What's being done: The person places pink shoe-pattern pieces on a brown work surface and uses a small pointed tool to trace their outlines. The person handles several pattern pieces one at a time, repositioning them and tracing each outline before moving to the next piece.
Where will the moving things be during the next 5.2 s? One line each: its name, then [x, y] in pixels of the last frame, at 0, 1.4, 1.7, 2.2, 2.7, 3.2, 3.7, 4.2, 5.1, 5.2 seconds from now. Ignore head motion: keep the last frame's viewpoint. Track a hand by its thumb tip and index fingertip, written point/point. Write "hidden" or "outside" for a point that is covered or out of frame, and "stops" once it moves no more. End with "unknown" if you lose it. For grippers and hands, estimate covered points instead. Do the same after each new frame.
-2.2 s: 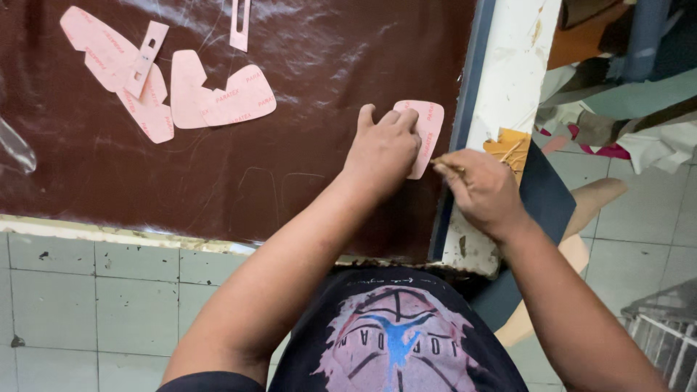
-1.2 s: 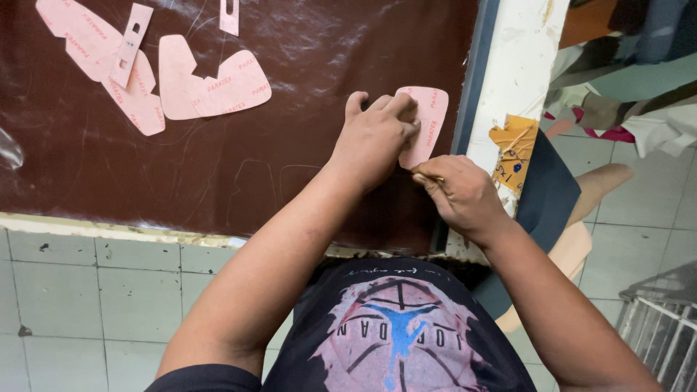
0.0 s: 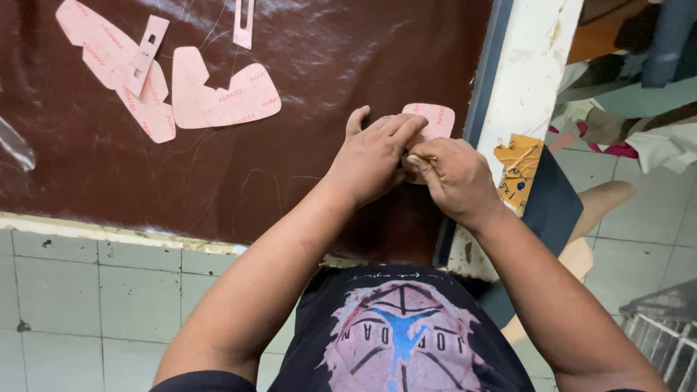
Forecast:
pink notched shoe-pattern piece: [431, 126] [413, 125] [427, 138] [426, 145] [367, 133] [383, 124] [380, 121] [385, 122] stops
small pointed tracing tool: [423, 158] [415, 126] [450, 103] [456, 102] hidden hidden hidden hidden hidden hidden
left hand: [410, 167]/[421, 123] [425, 167]/[419, 146] [415, 159]/[416, 129] [399, 167]/[396, 115] [335, 156]/[339, 131] [371, 162]/[369, 117] [356, 148]/[365, 113] [360, 148]/[369, 112] [363, 153]/[370, 116] [363, 155]/[370, 118]
right hand: [414, 161]/[416, 156] [412, 126]/[413, 128] [436, 100]/[438, 105] [439, 132]/[458, 111] [390, 173]/[393, 166] [412, 174]/[415, 153] [404, 172]/[404, 152] stops

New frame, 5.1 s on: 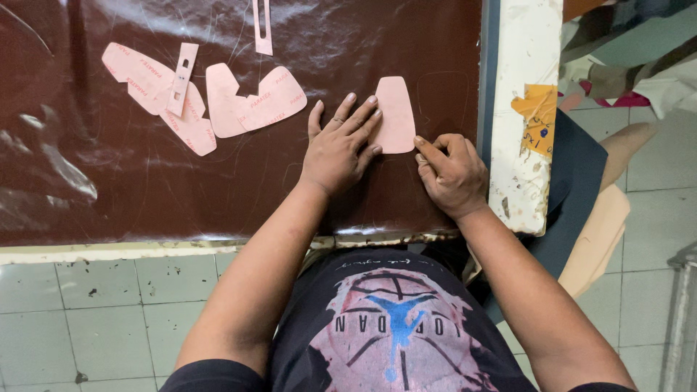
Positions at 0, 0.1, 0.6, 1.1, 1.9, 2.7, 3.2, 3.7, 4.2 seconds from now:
pink notched shoe-pattern piece: [395, 117] [395, 116] [395, 117] [395, 117] [396, 117] [397, 117] [397, 107] [401, 98] [397, 111]
left hand: [378, 147]/[378, 111] [378, 148]/[378, 113] [378, 148]/[378, 113] [378, 149]/[379, 113] [377, 147]/[379, 114] [379, 147]/[380, 113] [401, 144]/[393, 131] [425, 167]/[426, 148] [424, 166]/[427, 151]
right hand: [418, 159]/[416, 142] [418, 159]/[416, 143] [419, 159]/[417, 142] [419, 159]/[417, 143] [419, 160]/[417, 143] [421, 161]/[417, 143] [423, 160]/[419, 143] [381, 122]/[382, 123] [381, 111]/[386, 111]

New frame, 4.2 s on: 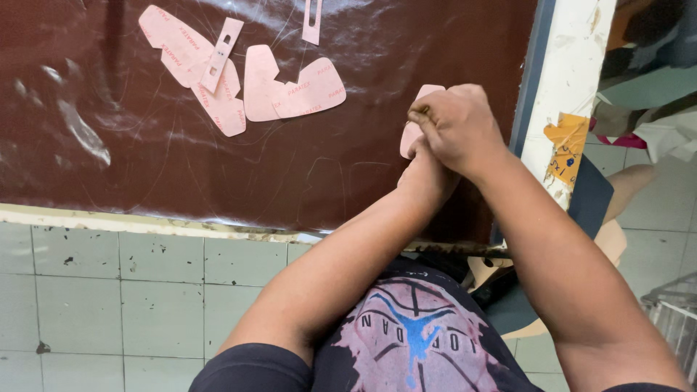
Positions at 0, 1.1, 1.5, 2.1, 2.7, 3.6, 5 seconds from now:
pink notched shoe-pattern piece: [417, 118] [432, 114] [435, 121] [432, 124] [430, 125] [422, 118] [430, 115]
small pointed tracing tool: hidden hidden [450, 79] [460, 104] [454, 168] hidden [453, 82]
left hand: [436, 176]/[440, 162] [427, 152]/[426, 132] [423, 150]/[419, 153] [419, 137]/[421, 128] [407, 150]/[417, 140] [452, 187]/[464, 143] [434, 155]/[433, 126]
right hand: [410, 116]/[415, 117] [430, 79]/[433, 78] [448, 76]/[449, 73] [462, 105]/[464, 102] [448, 171]/[452, 166] [416, 153]/[413, 149] [446, 81]/[446, 77]

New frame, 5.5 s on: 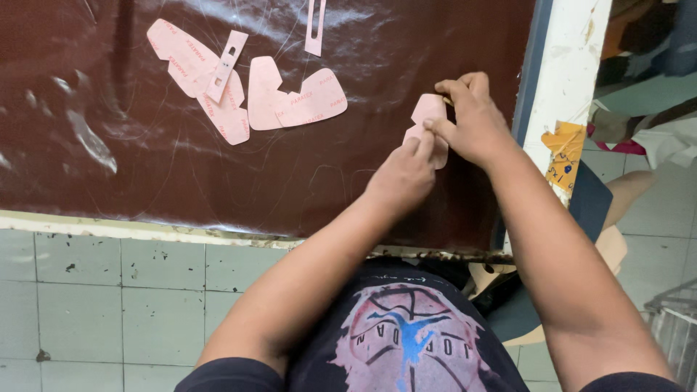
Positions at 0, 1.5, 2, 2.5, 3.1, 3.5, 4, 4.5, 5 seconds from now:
pink notched shoe-pattern piece: [429, 125] [383, 120] stops
pink pattern piece with red print: [314, 100] [314, 100] [314, 100] [314, 100] [225, 98] stops
left hand: [425, 174]/[426, 149] [368, 153]/[365, 111] [367, 160]/[364, 119] [367, 161]/[362, 121] [264, 115]/[268, 104] [367, 156]/[371, 120] stops
right hand: [434, 117]/[442, 88] [406, 158]/[401, 139] [405, 161]/[400, 143] [404, 162]/[399, 137] [390, 158]/[403, 145] [391, 159]/[404, 143] [409, 157]/[410, 135] [407, 157]/[408, 136] [407, 158]/[398, 137]

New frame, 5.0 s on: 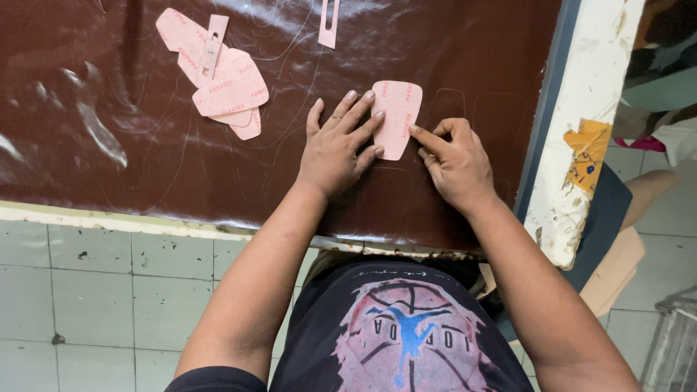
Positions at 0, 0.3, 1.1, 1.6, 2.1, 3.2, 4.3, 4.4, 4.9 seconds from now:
pink notched shoe-pattern piece: [396, 119] [398, 118] [399, 101] [396, 105] [399, 108] [401, 108] [406, 118] stops
small pointed tracing tool: hidden hidden hidden hidden hidden [402, 72] [422, 165] [422, 167] [400, 159]
left hand: [381, 149]/[382, 113] [382, 151]/[384, 123] [442, 154]/[440, 120] [433, 171]/[431, 154] [431, 169]/[431, 154] [416, 134]/[393, 96] [381, 150]/[393, 128] [381, 150]/[393, 130] [392, 132]/[396, 127]
right hand: [421, 154]/[412, 132] [422, 155]/[413, 134] [380, 140]/[385, 139] [385, 126]/[385, 127] [401, 126]/[401, 125] [396, 75]/[399, 76] [415, 167]/[417, 164] [414, 168]/[415, 165] [392, 161]/[394, 160]

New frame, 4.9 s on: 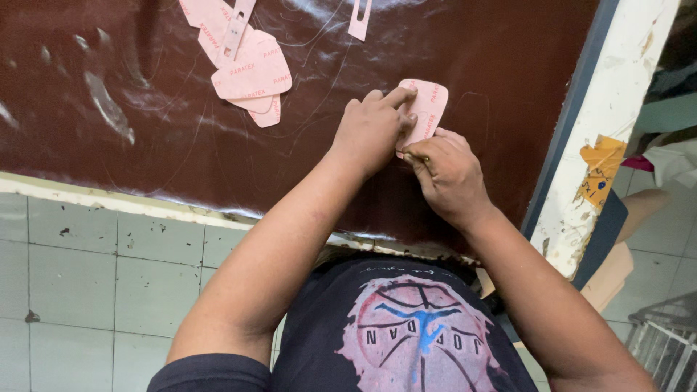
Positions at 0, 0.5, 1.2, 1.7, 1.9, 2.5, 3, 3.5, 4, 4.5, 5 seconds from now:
pink notched shoe-pattern piece: [424, 113] [420, 124] [427, 107] [373, 116] [372, 115] [372, 121] stops
small pointed tracing tool: [415, 156] [444, 103] hidden hidden hidden hidden hidden hidden hidden hidden hidden
left hand: [406, 128]/[410, 123] [395, 153]/[411, 116] [330, 147]/[327, 113] [347, 155]/[341, 117] [349, 151]/[344, 114] [346, 153]/[336, 124] [344, 155]/[334, 121] stops
right hand: [407, 157]/[409, 155] [438, 113]/[438, 92] [450, 116]/[466, 111] [403, 154]/[403, 139] [400, 160]/[398, 141] [400, 164]/[395, 145] [400, 173]/[397, 149] stops

